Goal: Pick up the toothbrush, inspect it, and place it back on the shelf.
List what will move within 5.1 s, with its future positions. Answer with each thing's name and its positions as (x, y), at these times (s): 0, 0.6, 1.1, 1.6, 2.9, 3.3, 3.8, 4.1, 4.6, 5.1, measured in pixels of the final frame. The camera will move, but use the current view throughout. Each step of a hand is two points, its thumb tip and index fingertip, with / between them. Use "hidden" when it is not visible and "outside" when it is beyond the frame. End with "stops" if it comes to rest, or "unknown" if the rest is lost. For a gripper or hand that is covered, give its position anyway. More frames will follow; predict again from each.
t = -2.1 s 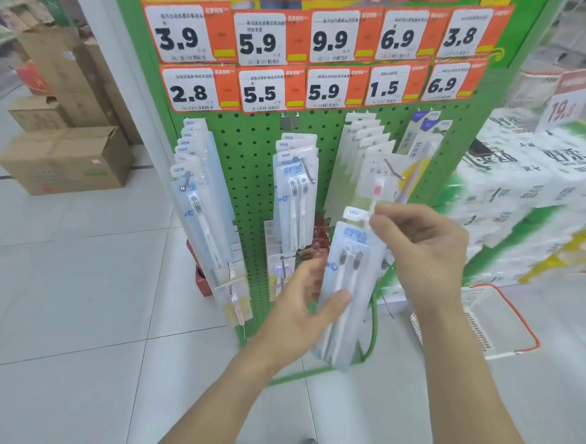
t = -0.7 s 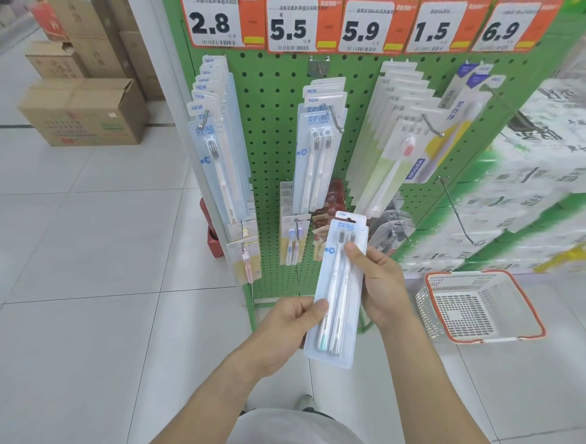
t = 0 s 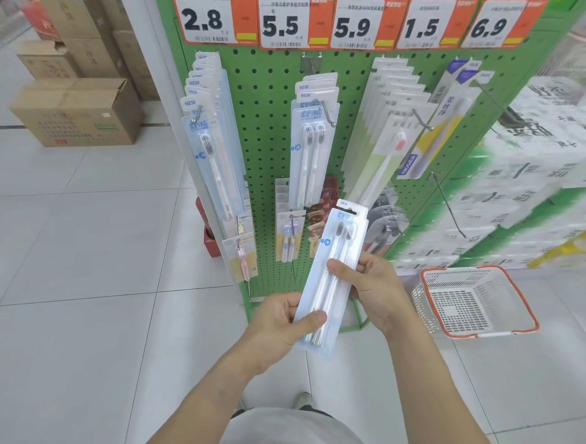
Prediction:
blue twin toothbrush pack: (331, 279) (341, 272) (341, 286) (331, 289) (324, 277) (323, 252) (344, 220) (328, 192) (321, 176) (314, 147)
left hand: (325, 312)/(330, 305) (340, 315)/(324, 278) (332, 320)/(336, 318) (307, 291)/(332, 308) (329, 286)/(334, 253) (319, 268)/(332, 254) (313, 213)/(310, 190) (310, 152)/(303, 127) (326, 136)/(294, 103) (311, 131)/(288, 97)
right hand: (329, 265)/(327, 256) (340, 265)/(340, 245) (353, 243)/(350, 243) (375, 236)/(349, 250) (348, 237)/(341, 244) (340, 248)/(352, 226) (349, 194)/(350, 180) (335, 165)/(334, 153) (325, 140)/(340, 134) (313, 128)/(336, 104)

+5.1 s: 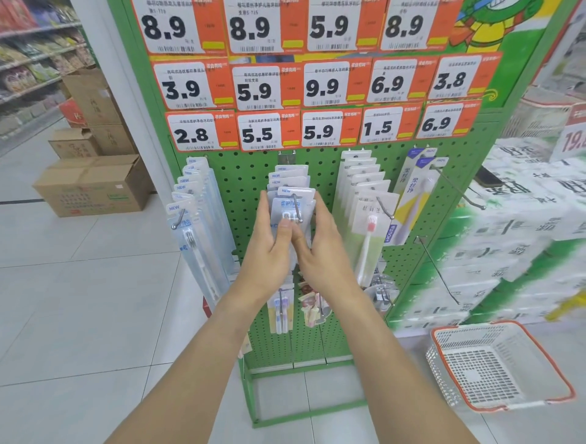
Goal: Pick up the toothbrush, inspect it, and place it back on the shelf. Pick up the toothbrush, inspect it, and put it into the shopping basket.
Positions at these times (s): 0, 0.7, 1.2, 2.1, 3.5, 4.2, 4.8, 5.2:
pink toothbrush in green-white pack: (368, 242) (368, 242) (365, 242) (373, 252) (381, 335) (385, 322) (395, 337) (399, 339)
left hand: (287, 219)/(266, 190) (356, 307)/(353, 294) (353, 281)/(344, 270) (372, 296)/(375, 306) (352, 361)/(373, 370) (361, 373)/(344, 361) (377, 384)/(390, 369) (390, 375)/(400, 373)
right hand: (288, 217)/(310, 192) (369, 269)/(368, 269) (366, 279)/(370, 253) (377, 242)/(372, 233) (399, 297)/(385, 305) (408, 297)/(400, 308) (402, 298)/(407, 290) (398, 302)/(399, 294)

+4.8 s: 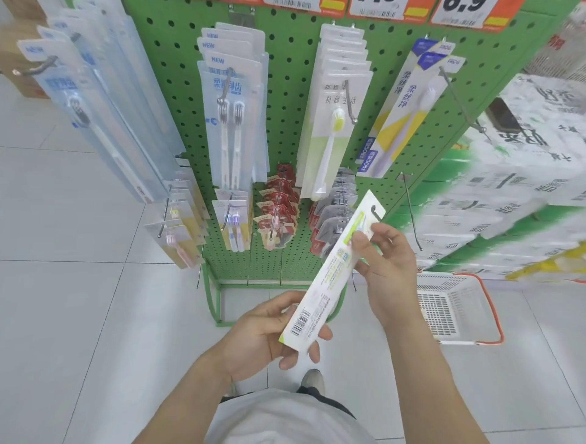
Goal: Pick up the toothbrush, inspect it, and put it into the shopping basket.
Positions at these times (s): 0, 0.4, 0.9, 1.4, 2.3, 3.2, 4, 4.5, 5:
pink toothbrush in green-white pack: (333, 273) (338, 275) (337, 287) (337, 287) (342, 274) (348, 199) (331, 187) (328, 174) (332, 172)
yellow toothbrush in green-white pack: (331, 140) (331, 140) (331, 140) (331, 140) (331, 140) (331, 140) (331, 140) (348, 91) (372, 177)
left hand: (303, 316)/(323, 303) (319, 309)/(332, 308) (306, 291)/(343, 309) (315, 302)/(342, 318) (329, 302)/(318, 292) (331, 225)/(340, 217) (308, 207)/(315, 212) (310, 191)/(316, 198) (312, 193)/(320, 198)
right hand: (356, 234)/(366, 227) (351, 238)/(356, 229) (355, 238)/(358, 234) (352, 246)/(355, 233) (354, 239)/(347, 227) (353, 171)/(361, 126) (384, 111)/(389, 91) (366, 76)/(367, 69) (418, 113)/(429, 100)

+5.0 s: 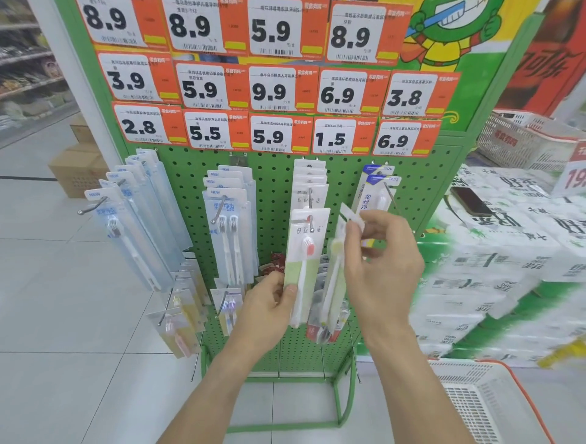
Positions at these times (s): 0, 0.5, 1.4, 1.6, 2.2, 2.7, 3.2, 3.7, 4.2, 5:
yellow toothbrush in green-white pack: (335, 270) (335, 329) (304, 397) (306, 389) (296, 369) (294, 353) (292, 343) (300, 358) (296, 372) (282, 356)
left hand: (293, 282)/(300, 287) (278, 293)/(277, 280) (296, 340)/(301, 339) (298, 342)/(307, 337) (282, 336)/(289, 331) (286, 345)/(287, 335) (289, 345)/(289, 338) (279, 321)/(291, 321) (279, 337)/(276, 326) (245, 331)/(247, 318)
right hand: (358, 223)/(362, 216) (370, 287)/(379, 283) (296, 377)/(297, 351) (303, 371)/(301, 348) (302, 398)/(301, 395) (316, 404)/(308, 388) (294, 408)/(302, 369) (320, 412)/(290, 373) (304, 385)/(293, 387) (334, 362)/(325, 370)

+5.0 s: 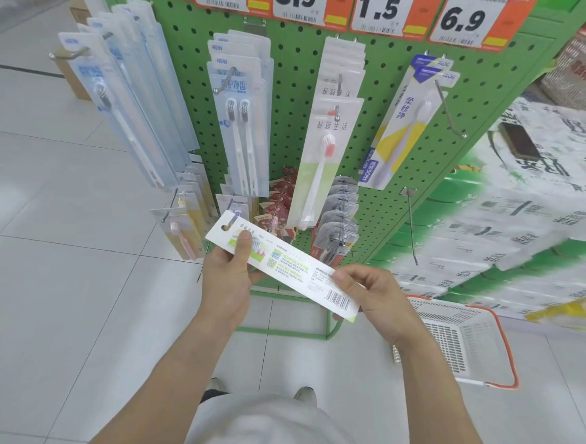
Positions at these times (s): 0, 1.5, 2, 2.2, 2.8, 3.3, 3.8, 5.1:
yellow toothbrush in green-white pack: (284, 265) (321, 286) (394, 199) (381, 171) (358, 142) (339, 109) hidden hidden
left hand: (249, 234)/(251, 223) (318, 270)/(323, 260) (328, 180)/(293, 150) (347, 143)/(311, 112) (336, 125)/(327, 112) (340, 125)/(317, 104) (340, 124)/(327, 121) (342, 122)/(330, 119)
right hand: (337, 275)/(326, 281) (313, 294)/(314, 274) (382, 205)/(386, 205) (378, 178)/(382, 168) (356, 150)/(359, 150) (330, 171)/(318, 168) (347, 115)/(351, 109) (364, 112)/(362, 101)

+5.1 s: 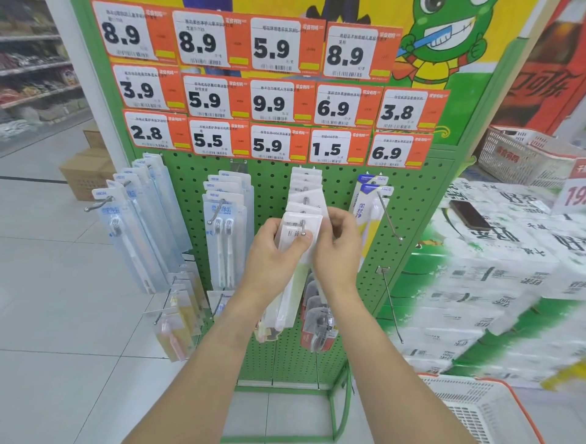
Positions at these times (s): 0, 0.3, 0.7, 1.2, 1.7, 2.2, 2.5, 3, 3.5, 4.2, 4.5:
pink toothbrush in green-white pack: (318, 229) (318, 243) (336, 272) (340, 311) (292, 389) (306, 396) (303, 402) (323, 382) (329, 380) (331, 375) (325, 375)
left hand: (309, 231)/(300, 228) (307, 230)/(299, 226) (312, 227)/(301, 221) (283, 288)/(270, 274) (292, 366)/(299, 359) (305, 393)/(312, 388) (300, 401)/(309, 392) (299, 420)/(311, 442) (304, 418)/(306, 441) (315, 405)/(335, 440) (316, 412)/(309, 422)
right hand: (326, 219)/(323, 211) (332, 217)/(331, 211) (351, 263)/(355, 262) (367, 291)/(372, 291) (303, 336)/(307, 337) (323, 343)/(321, 333) (314, 361)/(313, 340) (332, 357)/(336, 339) (317, 360)/(351, 340) (339, 349)/(331, 345) (348, 334)/(332, 335)

